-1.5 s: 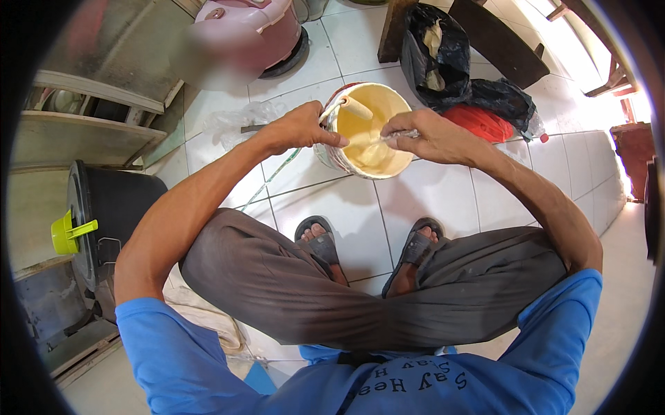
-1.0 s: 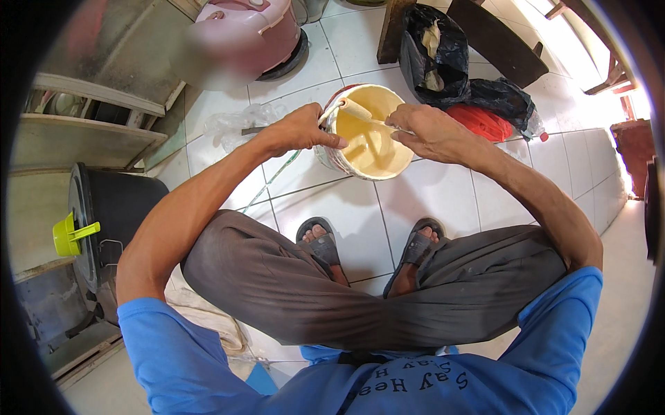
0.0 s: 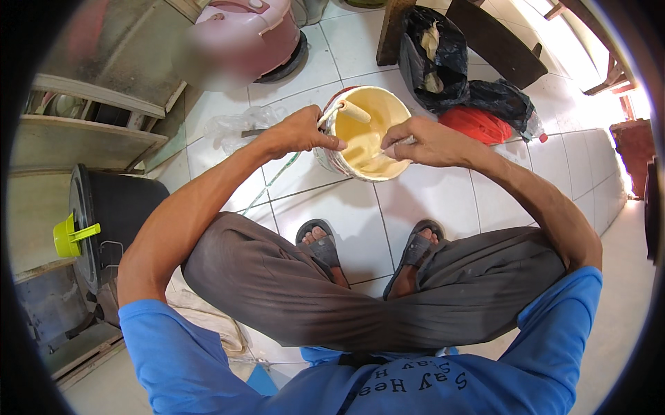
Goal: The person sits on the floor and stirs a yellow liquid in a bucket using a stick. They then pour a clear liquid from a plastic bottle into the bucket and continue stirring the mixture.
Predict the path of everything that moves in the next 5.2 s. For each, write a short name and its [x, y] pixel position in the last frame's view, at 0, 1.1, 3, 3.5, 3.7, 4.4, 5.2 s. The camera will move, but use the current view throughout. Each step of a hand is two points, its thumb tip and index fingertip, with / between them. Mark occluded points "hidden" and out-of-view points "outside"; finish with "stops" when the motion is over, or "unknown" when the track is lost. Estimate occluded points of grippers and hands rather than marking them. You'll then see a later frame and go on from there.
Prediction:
stirring stick: [382, 153] [392, 144] [389, 135] [384, 150] [381, 126] [380, 139] [380, 130]
right hand: [396, 151]/[392, 148] [396, 148]/[395, 139] [395, 144]/[395, 133] [393, 151]/[392, 144] [393, 141]/[395, 134] stops

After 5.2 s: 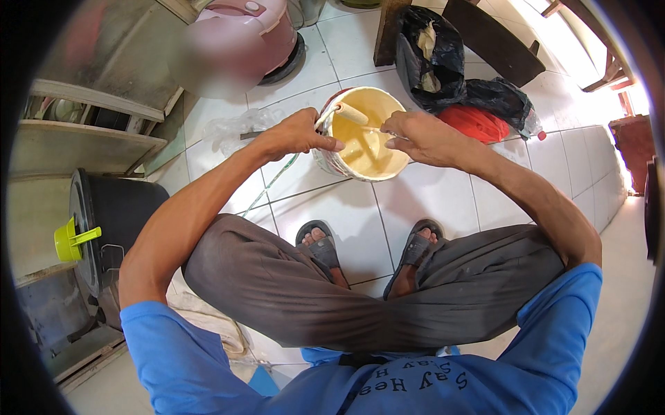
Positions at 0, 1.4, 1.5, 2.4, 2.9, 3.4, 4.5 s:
white paint bucket: [363, 134] [362, 133] [361, 133] [339, 136] stops
stirring stick: [376, 131] [378, 134] [380, 130] [362, 136] [360, 149] [357, 123] [349, 155]
long-handled paint roller: [312, 133] [310, 134] [308, 135] [284, 154] [290, 160] [285, 168] [250, 134]
left hand: [343, 149]/[321, 135] [342, 149]/[319, 138] [341, 149]/[319, 137] [309, 155]/[298, 149] [299, 154]/[291, 150] [293, 170]/[286, 172] [264, 113]/[268, 119]
right hand: [390, 149]/[387, 137] [393, 146]/[388, 137] [395, 143]/[392, 133] [379, 150]/[378, 139] [376, 153]/[371, 143] [372, 139]/[367, 128] [368, 152]/[363, 143]

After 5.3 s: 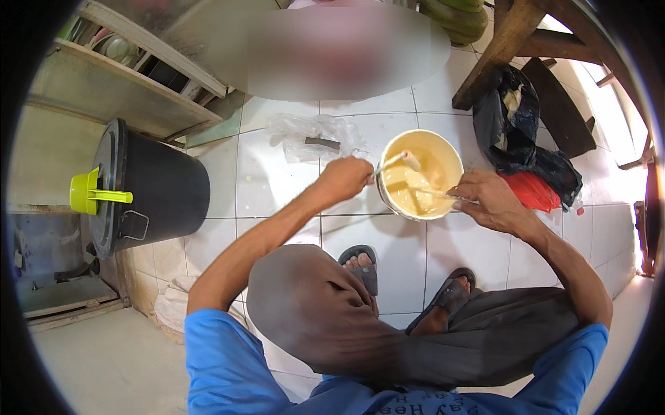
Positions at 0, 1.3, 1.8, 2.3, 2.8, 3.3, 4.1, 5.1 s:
stirring stick: [436, 193] [436, 180] [439, 170] [443, 183] [429, 196] [432, 179] [436, 199] [435, 204]
clear plastic wrapping with dark strip: [317, 140] [316, 141] [305, 131] [294, 115] [290, 121] stops
left hand: [372, 183]/[363, 183] [325, 160]/[329, 144] [304, 145]/[306, 135] [299, 147]/[293, 128] [330, 183]/[330, 171] [368, 200]/[358, 176] [363, 218]/[363, 215] [387, 180]/[372, 168]

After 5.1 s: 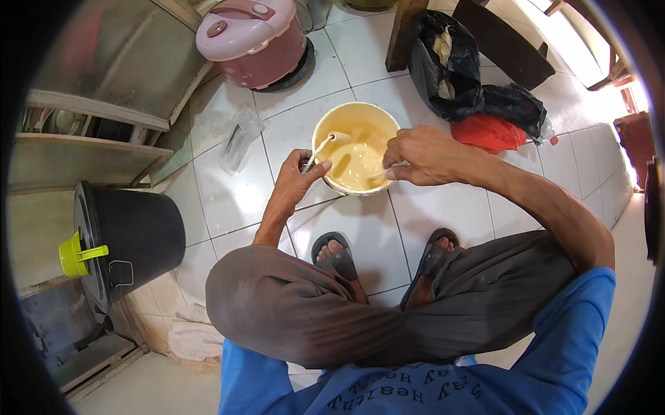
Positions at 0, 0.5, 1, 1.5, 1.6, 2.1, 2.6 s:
white paint bucket: [357, 148] [364, 150] [374, 153] stops
stirring stick: [380, 173] [382, 146] [396, 146] [394, 176] [394, 158] [399, 146] [402, 174]
long-handled paint roller: [306, 168] [312, 171] [320, 172] stops
left hand: [328, 163]/[314, 156] [336, 167]/[319, 158] [345, 169]/[328, 157] [350, 168]/[329, 157] [353, 169]/[331, 157] stops
right hand: [395, 170]/[400, 162] [399, 163]/[403, 153] [410, 164]/[410, 154] [412, 174]/[409, 165] [412, 166]/[409, 159] [417, 162]/[413, 150] [416, 176]/[411, 164]

